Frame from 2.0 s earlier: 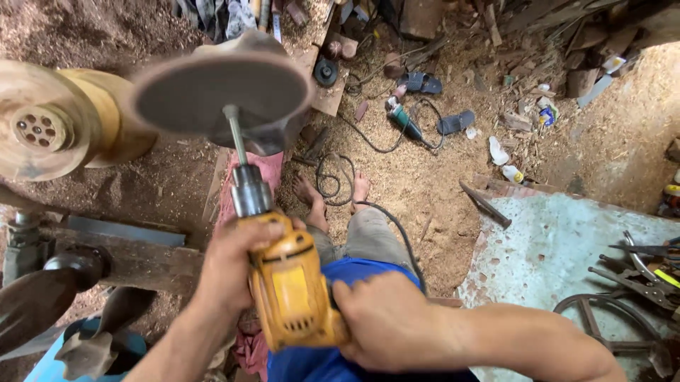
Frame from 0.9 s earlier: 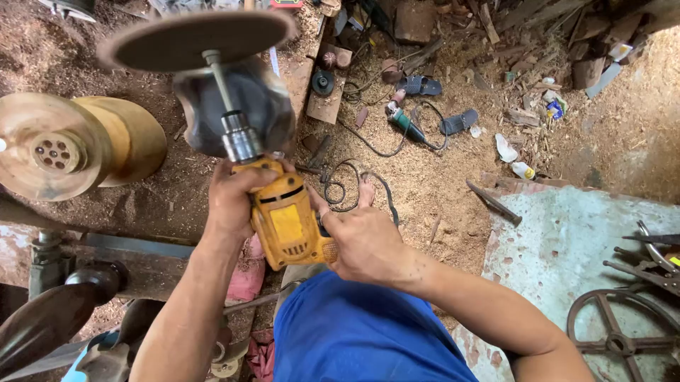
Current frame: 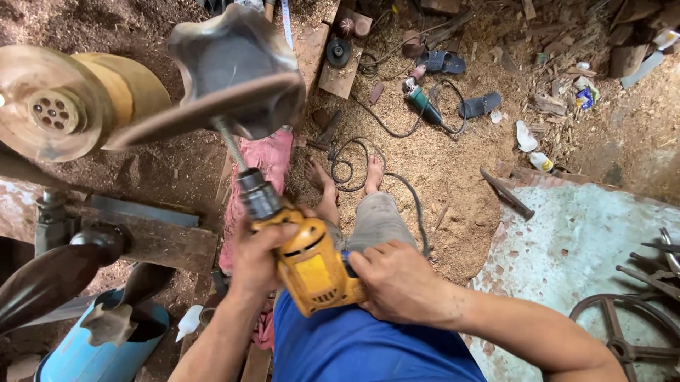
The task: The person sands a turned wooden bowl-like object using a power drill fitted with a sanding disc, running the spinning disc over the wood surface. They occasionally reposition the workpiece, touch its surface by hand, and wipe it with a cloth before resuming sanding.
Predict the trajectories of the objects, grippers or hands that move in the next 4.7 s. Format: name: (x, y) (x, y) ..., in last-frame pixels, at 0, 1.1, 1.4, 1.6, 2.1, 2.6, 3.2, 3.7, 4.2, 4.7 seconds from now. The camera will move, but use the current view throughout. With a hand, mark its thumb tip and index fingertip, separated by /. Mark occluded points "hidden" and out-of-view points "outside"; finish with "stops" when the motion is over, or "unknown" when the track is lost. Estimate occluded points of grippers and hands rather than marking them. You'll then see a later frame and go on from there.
yellow power drill with sanding disc: (297, 242) (254, 289) (252, 289) (254, 290) (249, 292) (220, 272) (261, 214) (273, 221) (285, 213) (301, 208)
dark wooden vase with scalloped rim: (238, 70) (199, 107) (249, 88) (216, 91) (216, 105) (217, 90) (221, 84) stops
left hand: (290, 228)/(294, 209) (230, 288)/(231, 279) (229, 284)/(228, 277) (231, 286)/(229, 278) (228, 285)/(222, 279) (207, 264)/(199, 253) (235, 202)/(239, 185) (253, 214)/(246, 194) (267, 202)/(267, 186) (285, 189)/(283, 180)
right hand: (361, 304)/(361, 265) (242, 53)/(253, 44) (255, 2)/(268, 5) (202, 16)/(220, 18) (204, 32)/(223, 36) (216, 31)/(230, 23) (335, 234)/(316, 211) (340, 227)/(323, 211) (348, 226)/(334, 209) (351, 233)/(353, 220)

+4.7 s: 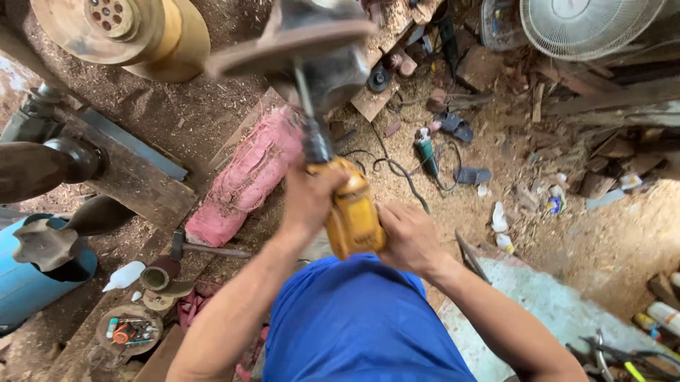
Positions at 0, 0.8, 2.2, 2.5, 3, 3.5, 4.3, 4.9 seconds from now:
yellow power drill with sanding disc: (342, 196) (331, 205) (343, 232) (349, 234) (356, 240) (361, 242) (343, 206) (367, 212)
left hand: (341, 173)/(339, 164) (315, 193)/(314, 172) (316, 219)/(323, 198) (323, 220)/(330, 196) (332, 220)/(335, 199) (342, 216)/(348, 196) (333, 178)/(344, 168) (366, 173)/(374, 170)
right hand: (373, 237)/(383, 225) (379, 227)/(373, 210) (408, 267)/(398, 250) (416, 276)/(408, 256) (421, 284)/(412, 259) (418, 284)/(410, 259) (388, 245)/(386, 230) (411, 267)/(408, 242)

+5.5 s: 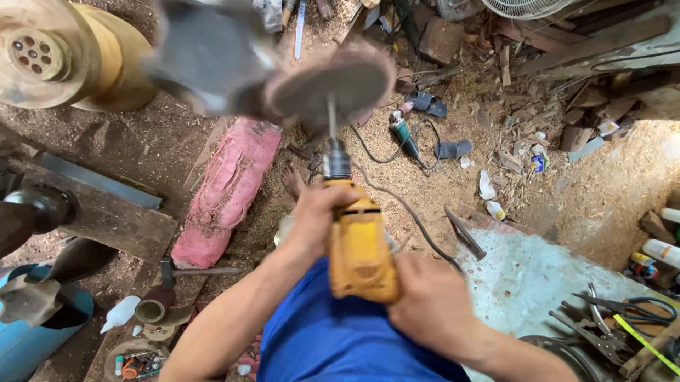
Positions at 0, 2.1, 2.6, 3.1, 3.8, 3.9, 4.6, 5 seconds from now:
yellow power drill with sanding disc: (357, 228) (210, 219) stops
dark wooden vase with scalloped rim: (218, 62) (154, 18) (168, 37) (170, 39) outside outside (198, 57) (228, 51)
right hand: (397, 291)/(397, 264) outside (118, 13)/outside (116, 16)/outside (117, 6)/outside (122, 9)/outside (214, 87)/(222, 68) (289, 159)/(293, 142)

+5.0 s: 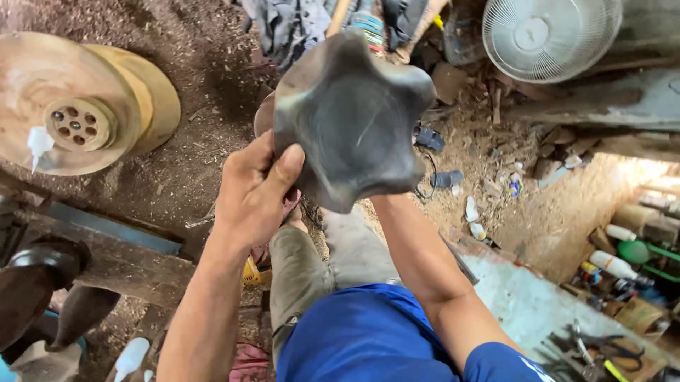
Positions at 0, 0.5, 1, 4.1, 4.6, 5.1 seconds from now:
yellow power drill with sanding disc: (253, 274) (253, 274) (253, 274) (238, 284) (213, 365) (386, 349)
dark wooden vase with scalloped rim: (351, 125) (383, 169) (400, 183) hidden (354, 157) (405, 171)
left hand: (300, 150)/(309, 145) (355, 197)/(351, 190) (385, 231)/(378, 217) (242, 273)/(226, 275) (234, 352)/(203, 365) (405, 353)/(366, 332)
right hand: (372, 223)/(372, 202) (376, 196)/(372, 175) (392, 190)/(383, 176) unknown

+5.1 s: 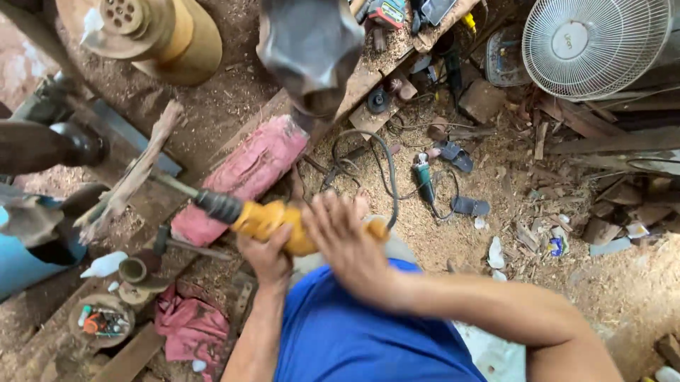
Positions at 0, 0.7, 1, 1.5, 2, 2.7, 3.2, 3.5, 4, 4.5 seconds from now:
yellow power drill with sanding disc: (268, 223) (330, 187) (328, 193) (334, 187) (331, 196) (329, 205) (372, 214) (360, 203) stops
left hand: (280, 229)/(260, 207) (321, 171)/(323, 146) (321, 186)/(323, 159) (323, 183)/(326, 153) (312, 194)/(315, 167) (303, 204)/(313, 174) (342, 213)/(353, 179) (335, 201)/(344, 169) (342, 183)/(350, 153) (352, 182)/(360, 157)
right hand: (324, 254)/(306, 218) (352, 219)/(362, 179) (359, 217)/(361, 179) (363, 209)/(367, 172) (378, 208)/(360, 178) (384, 216)/(358, 182) (440, 242)/(408, 192) (422, 230)/(399, 183) (409, 238)/(401, 184) (395, 253)/(405, 191)

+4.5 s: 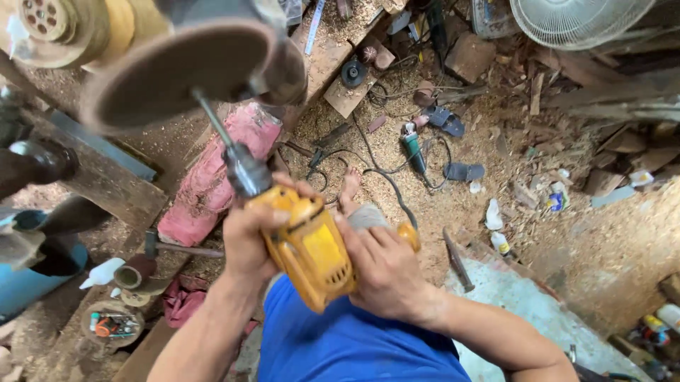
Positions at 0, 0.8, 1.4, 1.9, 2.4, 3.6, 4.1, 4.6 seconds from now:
yellow power drill with sanding disc: (297, 228) (289, 229) (275, 233) (306, 227) (300, 231) (286, 232) (297, 232) (295, 224)
left hand: (281, 216)/(292, 184) (266, 227)/(274, 196) (248, 239)/(254, 198) (284, 216)/(291, 186) (279, 235)/(277, 199) (261, 235)/(264, 202) (272, 237)/(276, 204) (272, 230)/(275, 198)
right hand: (345, 276)/(343, 215) (344, 247)/(322, 210) (337, 252)/(312, 212) (338, 264)/(342, 221) (342, 245)/(343, 214) (338, 250)/(314, 216) (353, 254)/(329, 219) (349, 242)/(325, 210)

